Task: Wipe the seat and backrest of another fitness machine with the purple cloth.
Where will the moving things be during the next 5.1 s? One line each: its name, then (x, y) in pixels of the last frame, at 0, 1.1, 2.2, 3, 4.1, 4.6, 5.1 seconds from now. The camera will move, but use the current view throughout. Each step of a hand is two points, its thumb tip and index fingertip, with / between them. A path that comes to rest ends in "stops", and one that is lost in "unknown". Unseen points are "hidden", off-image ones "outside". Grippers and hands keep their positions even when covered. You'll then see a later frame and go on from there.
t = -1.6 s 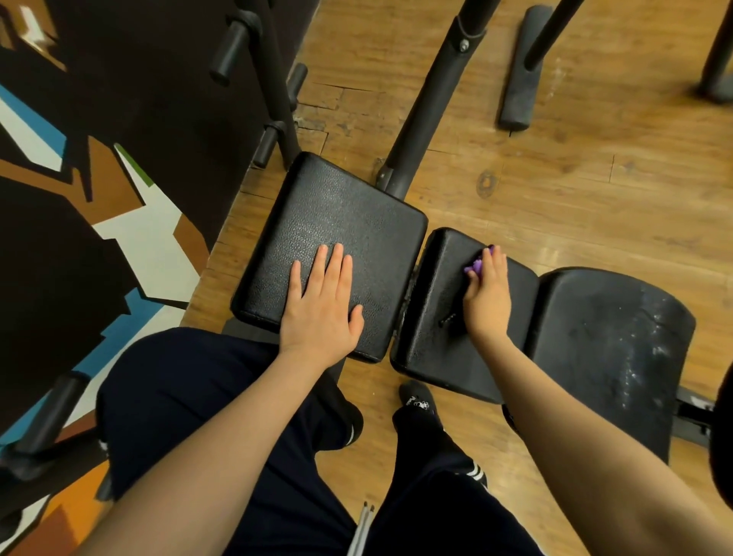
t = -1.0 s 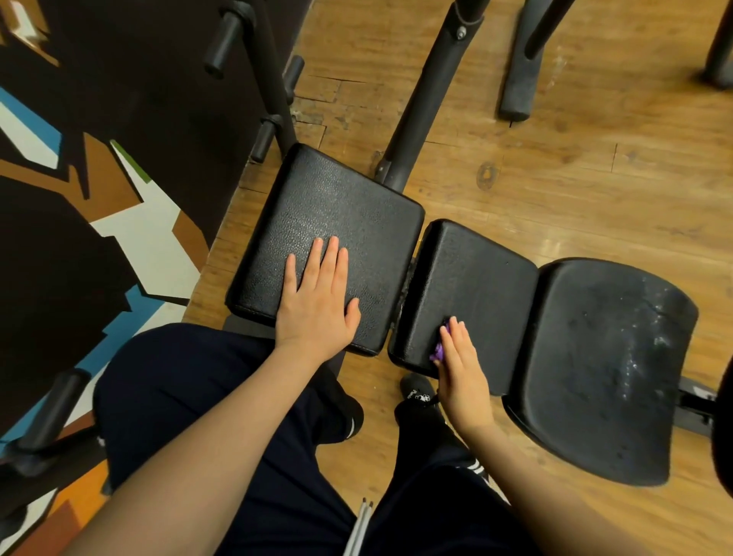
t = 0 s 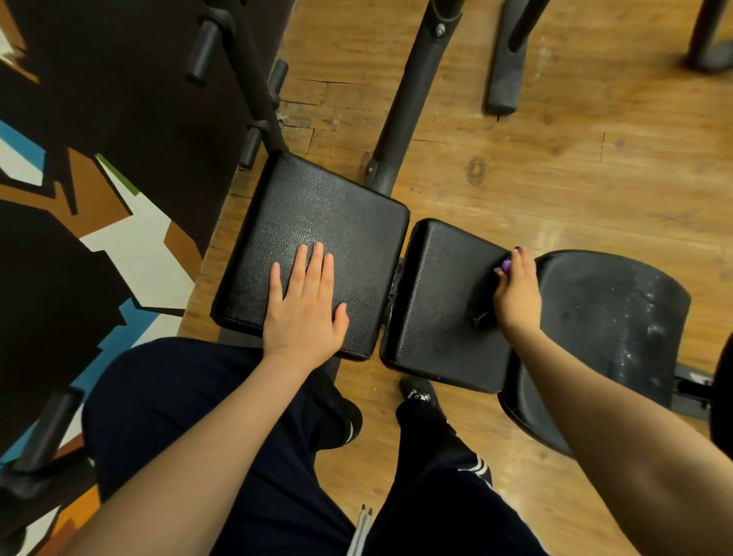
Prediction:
purple cloth with black trim: (506, 267) (497, 321) (475, 347) (462, 238) (428, 226) (476, 253) (520, 277)
right hand: (503, 269)/(515, 249) (495, 327)/(510, 304) (475, 354)/(482, 324) (459, 241)/(475, 222) (413, 224)/(410, 213) (457, 238)/(451, 222) (503, 261)/(494, 244)

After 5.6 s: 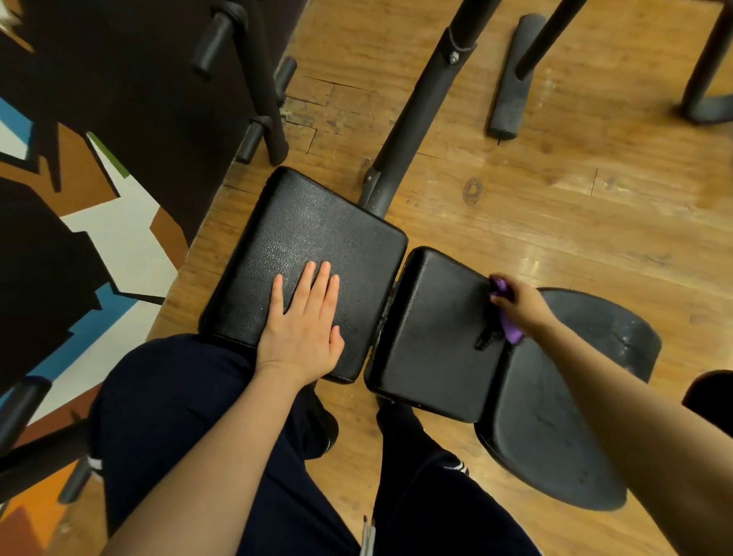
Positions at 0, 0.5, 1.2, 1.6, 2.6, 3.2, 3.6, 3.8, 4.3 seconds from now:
purple cloth with black trim: (507, 315) (434, 269) (483, 354) (509, 331) (482, 414) (395, 396) (374, 387) (449, 403) (431, 399)
left hand: (333, 325)/(323, 279) (331, 326)/(323, 277) (328, 332)/(326, 283) (345, 342)/(342, 296) (347, 345)/(345, 301) stops
right hand: (492, 298)/(491, 276) (419, 259)/(422, 230) (475, 359)/(494, 334) (506, 318)/(515, 308) (483, 399)/(490, 386) (391, 403)/(395, 371) (372, 392)/(372, 364) (445, 417)/(450, 382) (438, 414)/(436, 383)

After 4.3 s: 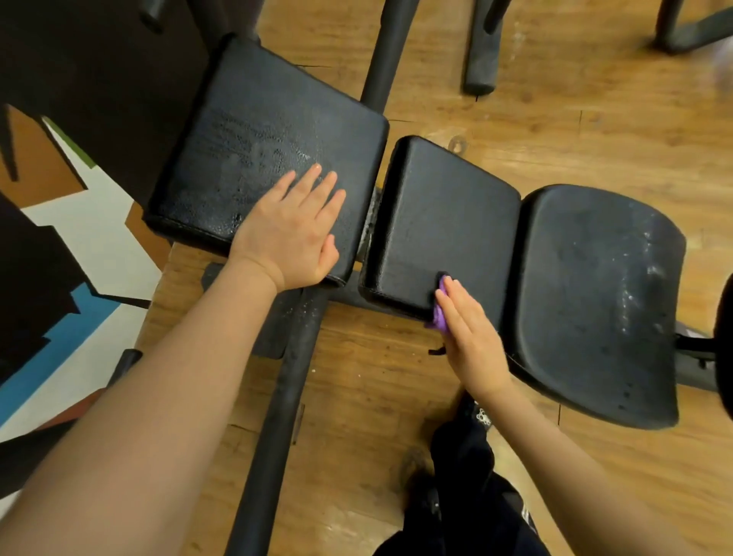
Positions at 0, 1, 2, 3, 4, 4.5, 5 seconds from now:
purple cloth with black trim: (441, 312) (410, 286) (393, 192) (375, 280) (377, 297) (463, 232) (486, 193)
right hand: (452, 332)/(444, 286) (405, 295)/(409, 258) (387, 199)/(398, 168) (361, 297)/(363, 257) (379, 294)/(354, 283) (456, 240)/(476, 214) (482, 201)/(497, 168)

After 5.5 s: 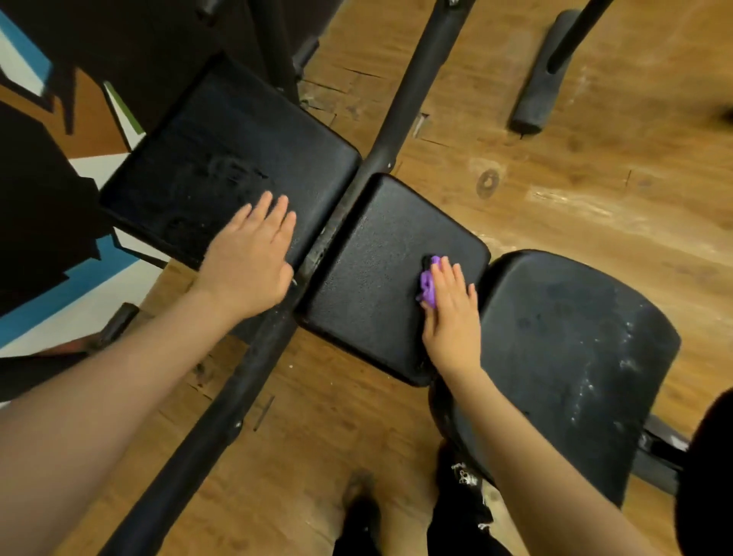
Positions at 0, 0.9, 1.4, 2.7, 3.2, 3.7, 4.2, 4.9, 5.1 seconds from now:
purple cloth with black trim: (429, 287) (405, 300) (401, 325) (434, 371) (475, 371) (516, 282) (455, 410) (474, 393) (483, 396)
left hand: (281, 257)/(284, 210) (387, 309)/(366, 259) (423, 385)/(377, 345) (512, 464)/(449, 465) (511, 461)/(452, 464) (503, 469)/(454, 466) (510, 461)/(455, 462) stops
right hand: (429, 297)/(434, 261) (404, 315)/(402, 276) (411, 339)/(395, 304) (453, 382)/(418, 383) (507, 366)/(465, 372) (567, 283)/(506, 279) (454, 430)/(415, 435) (493, 406)/(443, 400) (501, 397)/(462, 415)

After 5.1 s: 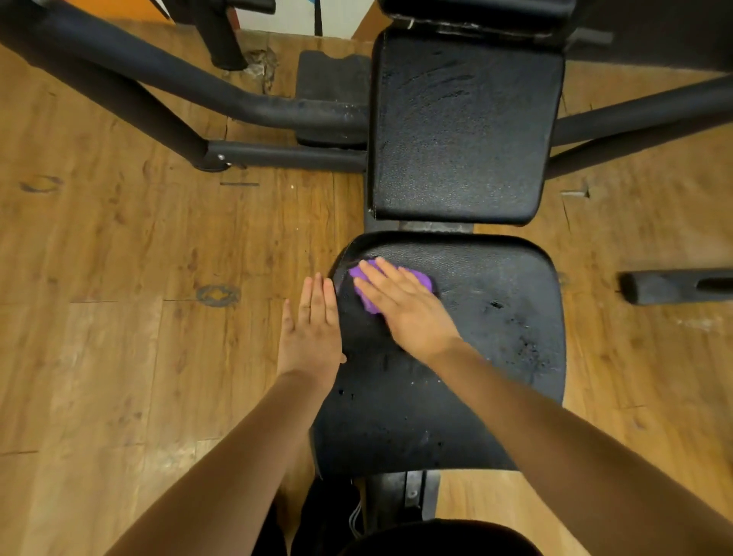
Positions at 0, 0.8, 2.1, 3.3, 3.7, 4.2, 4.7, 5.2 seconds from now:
purple cloth with black trim: (389, 285) (535, 290) (446, 305) (368, 306) (375, 347) (357, 345) (474, 329) (533, 361)
left hand: (343, 348)/(320, 277) (345, 348)/(320, 277) (345, 347)/(311, 297) (344, 380)/(325, 304) (339, 398)/(313, 315) (340, 403)/(307, 333) (339, 405)/(326, 326) (339, 406)/(326, 328)
right hand: (397, 305)/(361, 274) (538, 325)/(546, 271) (457, 332)/(422, 283) (355, 325)/(340, 279) (373, 363)/(349, 341) (345, 378)/(330, 348) (492, 354)/(466, 309) (542, 387)/(540, 345)

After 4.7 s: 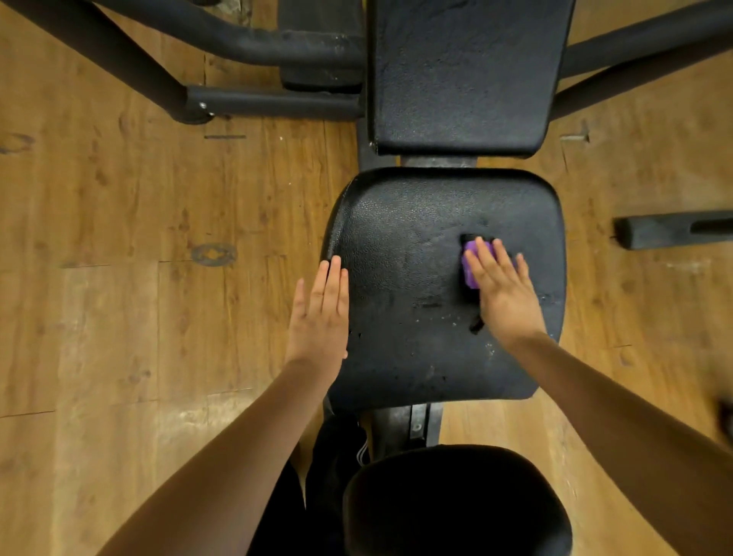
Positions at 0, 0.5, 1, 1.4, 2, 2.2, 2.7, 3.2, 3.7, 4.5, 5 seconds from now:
purple cloth with black trim: (478, 266) (534, 296) (419, 290) (395, 296) (527, 306) (422, 304) (525, 299) (424, 307) (424, 310) (382, 335) (396, 353)
left hand: (348, 344)/(332, 265) (347, 345)/(332, 266) (351, 354)/(334, 265) (348, 346)/(337, 267) (354, 343)/(340, 269) (351, 366)/(329, 271) (352, 343)/(333, 270) (353, 346)/(334, 270) (350, 345)/(333, 284) (340, 376)/(328, 298) (332, 378)/(325, 302)
right hand: (495, 290)/(470, 246) (542, 319)/(542, 279) (402, 308)/(391, 273) (389, 314)/(366, 288) (518, 323)/(526, 282) (407, 325)/(399, 283) (528, 321)/(526, 290) (410, 330)/(399, 285) (391, 313)/(447, 302) (345, 338)/(391, 305) (372, 368)/(385, 330)

